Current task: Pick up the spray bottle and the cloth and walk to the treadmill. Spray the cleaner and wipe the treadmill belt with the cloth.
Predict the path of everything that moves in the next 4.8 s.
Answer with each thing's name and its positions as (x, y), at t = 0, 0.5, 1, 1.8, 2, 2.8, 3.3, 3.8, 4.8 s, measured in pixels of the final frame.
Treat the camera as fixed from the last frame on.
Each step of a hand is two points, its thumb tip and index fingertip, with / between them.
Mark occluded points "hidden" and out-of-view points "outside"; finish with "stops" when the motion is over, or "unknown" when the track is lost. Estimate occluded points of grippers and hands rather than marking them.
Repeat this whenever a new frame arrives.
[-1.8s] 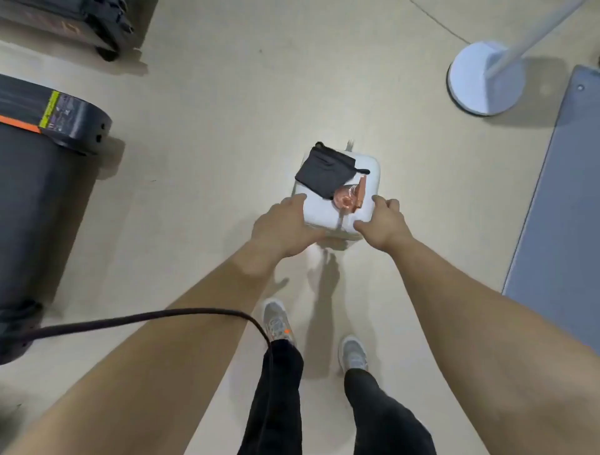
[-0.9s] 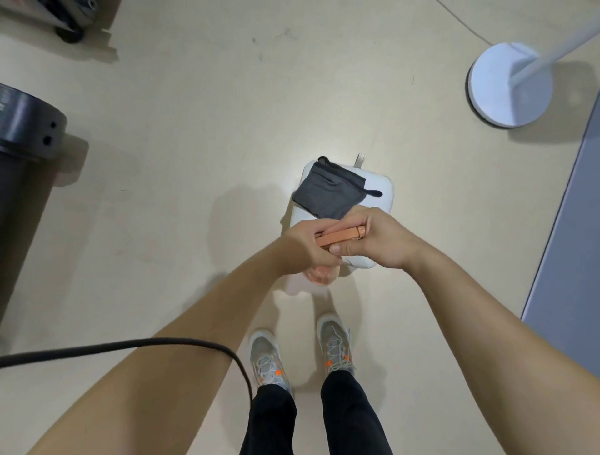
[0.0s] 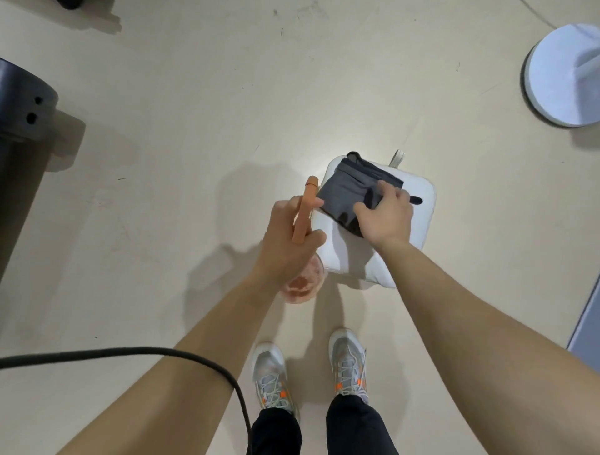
pink spray bottle: (304, 258) (261, 274) outside hidden hidden hidden hidden hidden outside
dark gray cloth with green lining: (354, 190) (341, 211) (22, 278) hidden hidden hidden hidden hidden outside
left hand: (317, 234)/(330, 199) (274, 246)/(275, 214) outside unknown
right hand: (357, 204)/(378, 184) (340, 231)/(355, 216) outside unknown

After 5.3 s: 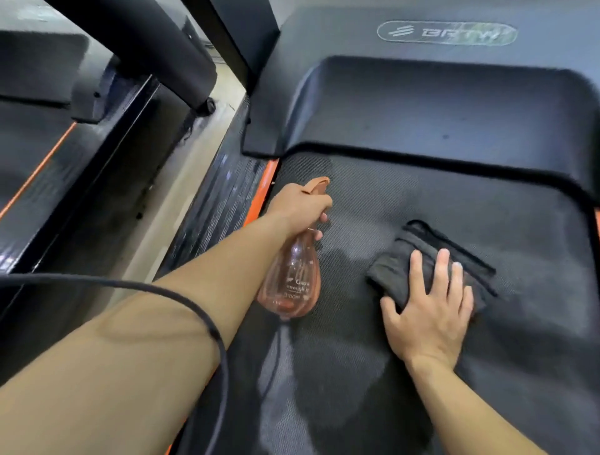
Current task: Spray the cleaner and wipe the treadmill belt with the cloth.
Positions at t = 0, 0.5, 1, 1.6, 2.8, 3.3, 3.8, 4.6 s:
pink spray bottle: (292, 265) (280, 274) (250, 313) (245, 286) (229, 339) (209, 353) (191, 379) (201, 369)
dark gray cloth with green lining: (427, 270) (424, 269) (427, 269) (336, 195) (329, 283) (320, 371) (322, 313) (314, 214)
left hand: (324, 207)/(324, 212) (318, 216)/(313, 224) (293, 247)/(292, 255) (286, 228)/(292, 229) (268, 267)/(268, 271) (256, 279)/(252, 290) (238, 296)/(248, 289) (238, 286)/(246, 284)
right hand: (387, 298)/(420, 258) (386, 298)/(421, 258) (389, 295)/(418, 256) (315, 224)/(317, 190) (308, 312)/(295, 255) (310, 443)/(283, 342) (300, 324)/(312, 279) (281, 235)/(287, 203)

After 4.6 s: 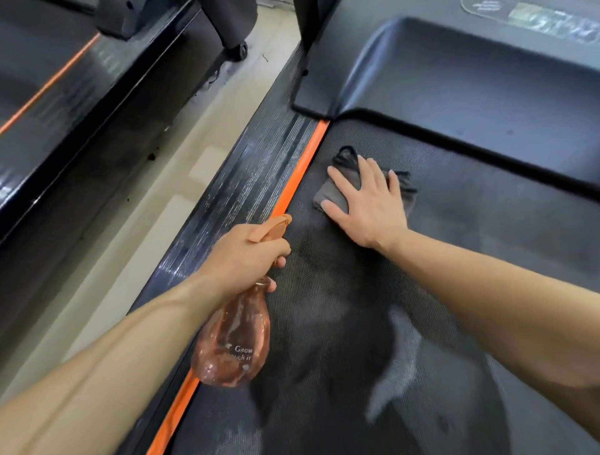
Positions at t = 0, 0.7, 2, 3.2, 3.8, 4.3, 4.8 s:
pink spray bottle: (237, 325) (351, 274) (366, 257) (280, 341) (310, 353) (290, 310) (250, 333)
dark gray cloth with green lining: (363, 188) (471, 299) (533, 202) (367, 380) (373, 378) (417, 250) (424, 223)
left hand: (288, 248)/(287, 247) (427, 232)/(417, 230) (440, 220)/(424, 220) (359, 299)/(349, 308) (388, 312)/(373, 310) (352, 259)/(343, 260) (310, 277)/(307, 274)
right hand: (325, 203)/(333, 171) (436, 326)/(437, 274) (490, 200)/(503, 175) (338, 421)/(331, 360) (343, 413)/(333, 352) (376, 274)/(381, 231) (386, 235)/(397, 199)

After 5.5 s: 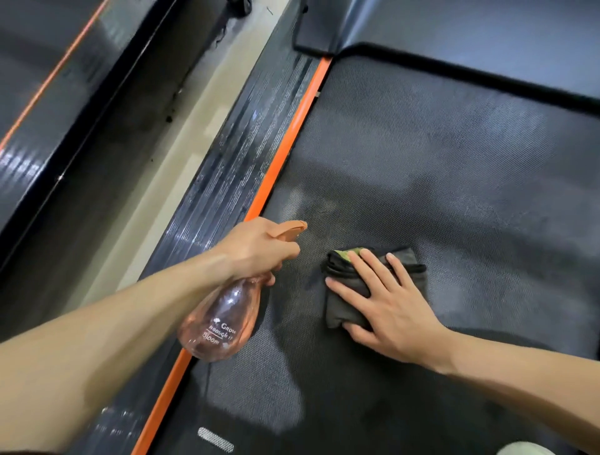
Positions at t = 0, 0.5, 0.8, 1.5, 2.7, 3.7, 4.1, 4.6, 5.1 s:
pink spray bottle: (228, 308) (198, 358) (195, 334) (190, 322) (178, 413) (192, 331) (265, 272) (438, 212) (506, 200)
dark gray cloth with green lining: (371, 284) (361, 328) (340, 233) (304, 297) (378, 225) (348, 216) (400, 263) (546, 289) (546, 307)
left hand: (294, 250)/(290, 252) (271, 284)/(255, 290) (255, 258)/(253, 258) (246, 246)/(252, 234) (251, 336)/(264, 324) (254, 262)/(262, 255) (339, 224)/(355, 203) (531, 186)/(523, 188) outside/(592, 187)
right hand: (347, 324)/(333, 276) (351, 376)/(320, 331) (314, 262)/(307, 225) (296, 344)/(265, 313) (349, 246)/(349, 207) (318, 248)/(309, 212) (382, 297)/(365, 258) (498, 303)/(514, 263) (503, 320)/(513, 278)

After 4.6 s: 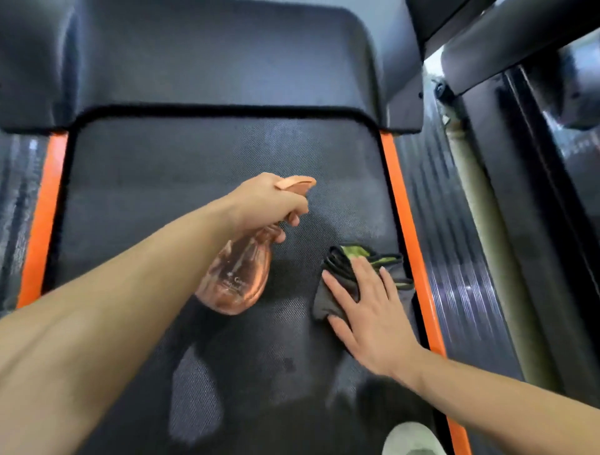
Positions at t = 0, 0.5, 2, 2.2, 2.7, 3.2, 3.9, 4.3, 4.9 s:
pink spray bottle: (242, 263) (294, 224) (221, 272) (231, 284) (243, 340) (263, 381) (251, 420) (218, 434) (178, 446)
dark gray cloth with green lining: (359, 283) (364, 300) (350, 169) (357, 252) (363, 361) (366, 383) outside (370, 313) (363, 315)
left hand: (303, 209)/(303, 207) (351, 183)/(347, 189) (281, 220)/(277, 228) (294, 232)/(291, 239) (318, 299)/(320, 303) (338, 341)/(333, 342) (331, 357)/(316, 364) (290, 358)/(287, 368) (255, 369)/(255, 367)
right hand: (333, 314)/(330, 271) (340, 331)/(334, 287) (323, 181)/(333, 147) (333, 283)/(328, 235) (318, 374)/(341, 334) (320, 403)/(340, 361) outside/(345, 426) (326, 321)/(334, 280) (319, 337)/(325, 291)

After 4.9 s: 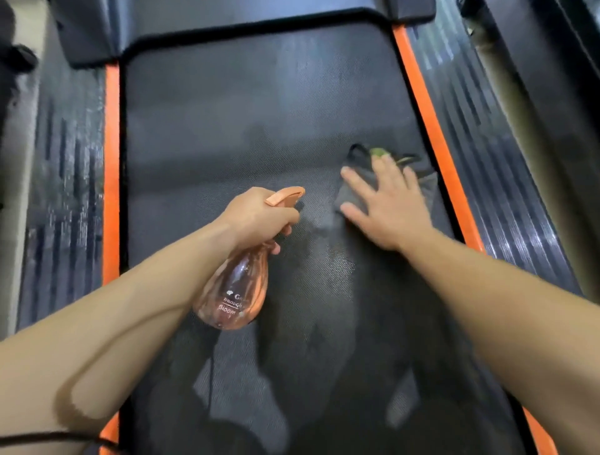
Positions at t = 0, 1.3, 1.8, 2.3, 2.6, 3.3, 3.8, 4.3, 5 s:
pink spray bottle: (237, 277) (193, 368) (191, 328) (192, 333) (198, 333) (267, 338) (323, 305) (316, 282) (293, 312)
dark gray cloth with green lining: (386, 186) (341, 312) (324, 308) (332, 307) (331, 223) (438, 402) (439, 400) (421, 260) (423, 238)
left hand: (292, 218)/(292, 223) (261, 297)/(253, 306) (247, 263)/(246, 270) (250, 273)/(245, 280) (255, 272)/(250, 280) (339, 307)/(329, 304) (398, 262)/(385, 266) (374, 228)/(369, 238) (359, 268)/(353, 273)
right hand: (348, 208)/(350, 174) (301, 343)/(307, 299) (291, 350)/(285, 302) (299, 349)/(297, 301) (285, 243)/(297, 207) (395, 416)/(426, 376) (391, 414)/(422, 376) (375, 275)/(392, 236) (383, 254)/(397, 218)

